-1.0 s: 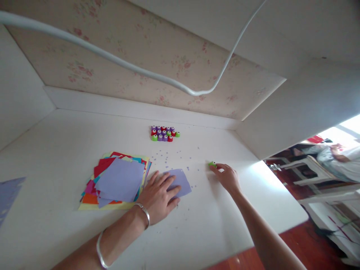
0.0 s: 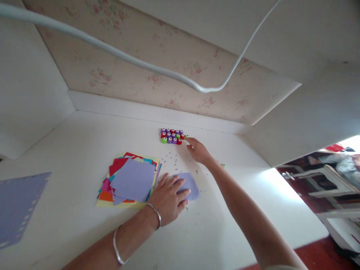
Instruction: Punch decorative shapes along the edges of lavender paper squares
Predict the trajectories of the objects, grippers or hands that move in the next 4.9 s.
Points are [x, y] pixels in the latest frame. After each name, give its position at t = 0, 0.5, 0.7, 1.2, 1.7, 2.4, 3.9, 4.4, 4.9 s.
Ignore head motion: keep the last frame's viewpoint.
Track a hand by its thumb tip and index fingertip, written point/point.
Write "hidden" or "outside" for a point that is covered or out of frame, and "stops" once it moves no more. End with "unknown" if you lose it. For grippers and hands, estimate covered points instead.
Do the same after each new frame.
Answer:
red craft punch: [179, 141] [187, 150] [193, 158] [198, 173] [197, 175] [195, 176] stops
left hand: [188, 202]/[191, 192] [184, 201]/[188, 191] [185, 204]/[189, 191] [179, 194]/[189, 187] [179, 193]/[188, 184] [179, 193]/[187, 185] [191, 207]/[192, 194] stops
right hand: [189, 146]/[183, 139] [189, 150]/[186, 149] [195, 159]/[192, 157] [201, 175]/[198, 171] [200, 177]/[197, 172] [197, 179]/[195, 174] [199, 180]/[195, 174] [201, 172]/[198, 170] [196, 175]/[193, 176]

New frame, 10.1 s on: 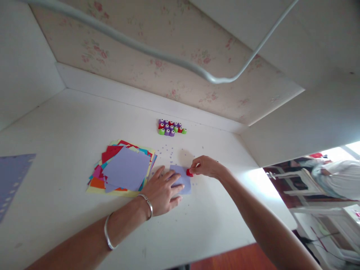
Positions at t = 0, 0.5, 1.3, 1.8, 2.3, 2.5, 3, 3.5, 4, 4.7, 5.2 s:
red craft punch: [189, 173] [189, 173] [188, 172] [189, 172] [189, 172] [189, 172] [189, 173] [189, 173] [189, 173] [183, 167] [183, 167]
small lavender paper square: [182, 179] [182, 179] [182, 179] [182, 179] [182, 179] [182, 179] [182, 179] [182, 179] [182, 179] [173, 180] [174, 180]

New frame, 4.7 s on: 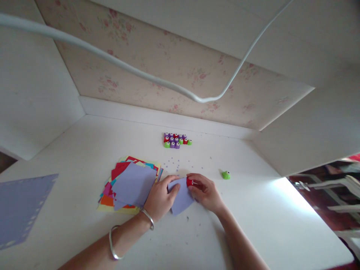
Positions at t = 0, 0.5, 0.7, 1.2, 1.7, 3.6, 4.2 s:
small lavender paper square: [181, 196] [181, 195] [181, 195] [179, 189] [196, 179] [172, 179] [179, 183]
left hand: [178, 184]/[180, 178] [178, 184]/[180, 179] [178, 184]/[180, 179] [174, 178]/[180, 177] [186, 190]/[184, 181] unknown

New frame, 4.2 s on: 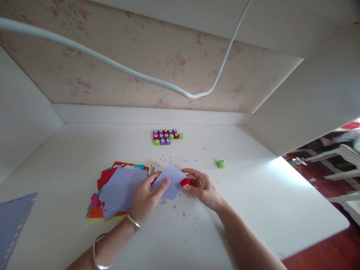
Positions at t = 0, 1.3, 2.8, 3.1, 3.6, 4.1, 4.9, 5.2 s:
red craft punch: [185, 183] [186, 181] [185, 182] [185, 182] [190, 180] [174, 185] stops
small lavender paper square: [170, 181] [172, 180] [170, 182] [170, 182] [167, 176] [168, 171] stops
left hand: [170, 180]/[168, 174] [163, 186]/[167, 180] [161, 189]/[171, 184] [161, 186]/[169, 183] [155, 192]/[170, 176] [176, 192]/[176, 183] [173, 188]/[177, 183] [172, 188]/[176, 181]
right hand: [183, 188]/[182, 172] [189, 186]/[187, 184] [187, 187]/[187, 186] [187, 186]/[188, 186] [191, 184]/[193, 185] [180, 192]/[177, 189] [181, 191]/[178, 184] [183, 194]/[175, 187]

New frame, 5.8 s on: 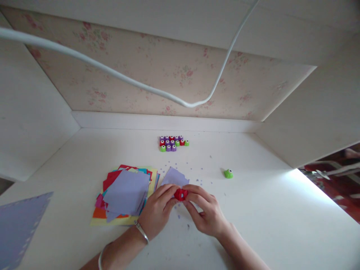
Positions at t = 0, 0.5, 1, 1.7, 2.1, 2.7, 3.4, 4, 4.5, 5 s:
right hand: [190, 203]/[181, 198] [189, 203]/[179, 197] [183, 204]/[180, 190] [183, 198]/[178, 192] [184, 195]/[178, 187] [184, 201]/[185, 186] [182, 201]/[181, 189] [184, 203]/[180, 199] [186, 205]/[177, 198] [187, 204]/[176, 202]

